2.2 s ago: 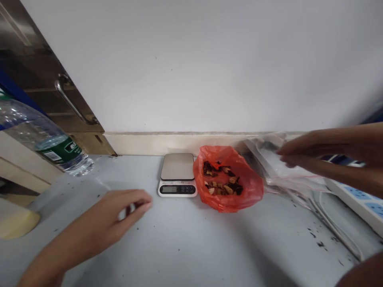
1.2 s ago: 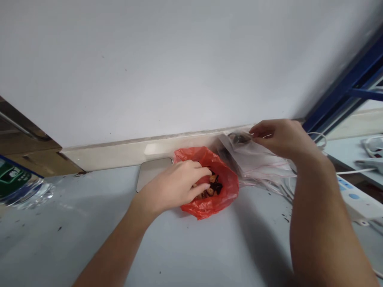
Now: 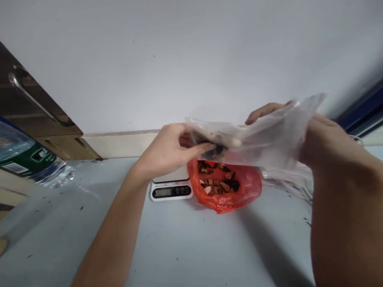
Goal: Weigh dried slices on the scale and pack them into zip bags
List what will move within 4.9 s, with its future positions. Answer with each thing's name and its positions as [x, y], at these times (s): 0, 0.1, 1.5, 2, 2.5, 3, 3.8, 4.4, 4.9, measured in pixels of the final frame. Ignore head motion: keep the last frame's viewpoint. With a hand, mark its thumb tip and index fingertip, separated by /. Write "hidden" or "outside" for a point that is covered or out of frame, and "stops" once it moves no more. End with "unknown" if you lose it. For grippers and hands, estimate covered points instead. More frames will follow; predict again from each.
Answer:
clear zip bag: [254, 140] [235, 140] [175, 162] [177, 168] [181, 162] [182, 160] [183, 156] [193, 147] [210, 130]
left hand: [215, 146]/[215, 145] [206, 143]/[204, 140] [182, 163]/[174, 180] [187, 159]/[179, 173] [185, 161]/[182, 176] [190, 158]/[186, 172] [174, 159]/[168, 164] [185, 138]/[182, 148] [188, 122]/[184, 126]

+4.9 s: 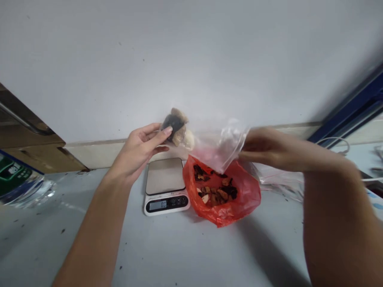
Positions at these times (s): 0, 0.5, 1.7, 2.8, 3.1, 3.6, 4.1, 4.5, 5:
clear zip bag: [206, 140] [211, 151] [213, 149] [110, 208] [117, 199] stops
clear zip bag: [276, 174] [276, 174] [276, 174] [276, 174] [276, 174] [276, 174] [274, 157] [270, 154] [191, 149]
left hand: [182, 130]/[178, 134] [204, 138]/[202, 140] [199, 140]/[201, 143] [120, 183]/[127, 182] [126, 182]/[131, 173] [190, 179]/[195, 185] [204, 159]/[207, 146] [202, 150]/[200, 154] [179, 130]/[174, 133]

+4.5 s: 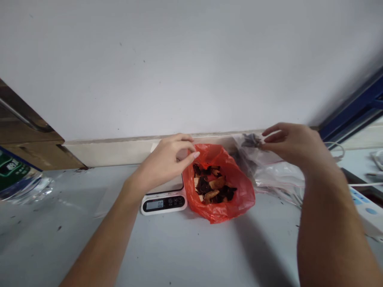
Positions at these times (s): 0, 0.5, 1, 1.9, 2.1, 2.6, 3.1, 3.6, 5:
clear zip bag: [263, 158] [202, 155] [185, 162] [191, 151] [201, 137] [208, 152] [208, 132] [124, 154] [113, 198]
left hand: [199, 152]/[198, 156] [177, 131]/[172, 134] [178, 145]/[174, 146] [180, 139]/[186, 141] [174, 132]/[172, 118] [197, 136]/[192, 138] [181, 117]/[179, 122] [106, 155]/[104, 159] [198, 165]/[204, 169]
right hand: [260, 145]/[261, 139] [209, 135]/[212, 146] [191, 162]/[205, 165] [194, 160]/[188, 142] [198, 154]/[199, 112] [241, 165]/[254, 181] unknown

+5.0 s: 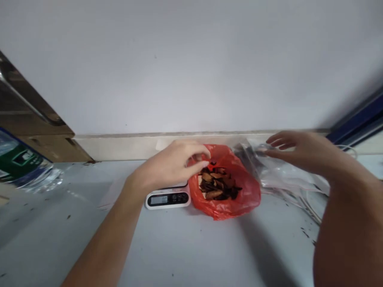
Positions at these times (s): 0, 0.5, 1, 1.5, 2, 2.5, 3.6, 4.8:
clear zip bag: [281, 167] [288, 155] [221, 147] [192, 150] [191, 177] [187, 178] [182, 166] [207, 149]
left hand: [205, 161]/[210, 166] [223, 152]/[228, 149] [205, 132]/[192, 132] [180, 137]/[170, 119] [197, 179]/[189, 183] [192, 180]/[189, 184] [185, 173]/[188, 182] [190, 127]/[185, 133]

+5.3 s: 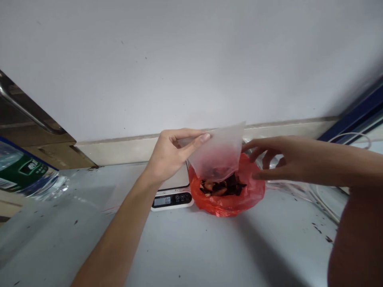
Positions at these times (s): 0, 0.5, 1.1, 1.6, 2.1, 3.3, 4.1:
clear zip bag: [217, 151] [208, 135] [102, 190] [112, 194] [127, 192] stops
clear zip bag: [288, 162] [288, 162] [288, 162] [288, 162] [288, 162] [284, 160] [183, 154]
left hand: [215, 136]/[216, 136] [186, 116]/[187, 121] unknown
right hand: [246, 170]/[238, 159] [223, 155]/[227, 159] [122, 199]/[119, 202] [129, 212]/[125, 211] [209, 179]/[222, 195] [287, 141]/[289, 145] [206, 168]/[217, 169]

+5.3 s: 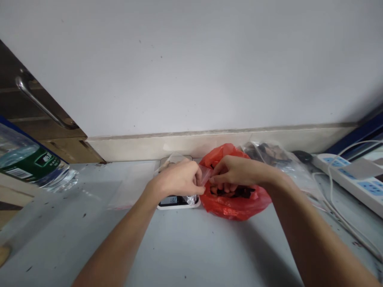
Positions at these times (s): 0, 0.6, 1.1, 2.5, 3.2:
clear zip bag: [187, 174] [186, 182] [182, 172] [202, 145] [224, 149]
left hand: [197, 190]/[192, 192] [192, 183]/[186, 185] [193, 165]/[193, 168] [182, 129]/[181, 120] [222, 135]/[217, 130]
right hand: [214, 184]/[219, 191] [217, 169]/[199, 149] [190, 161]/[203, 172] [203, 162]/[201, 122] [250, 156]/[248, 145]

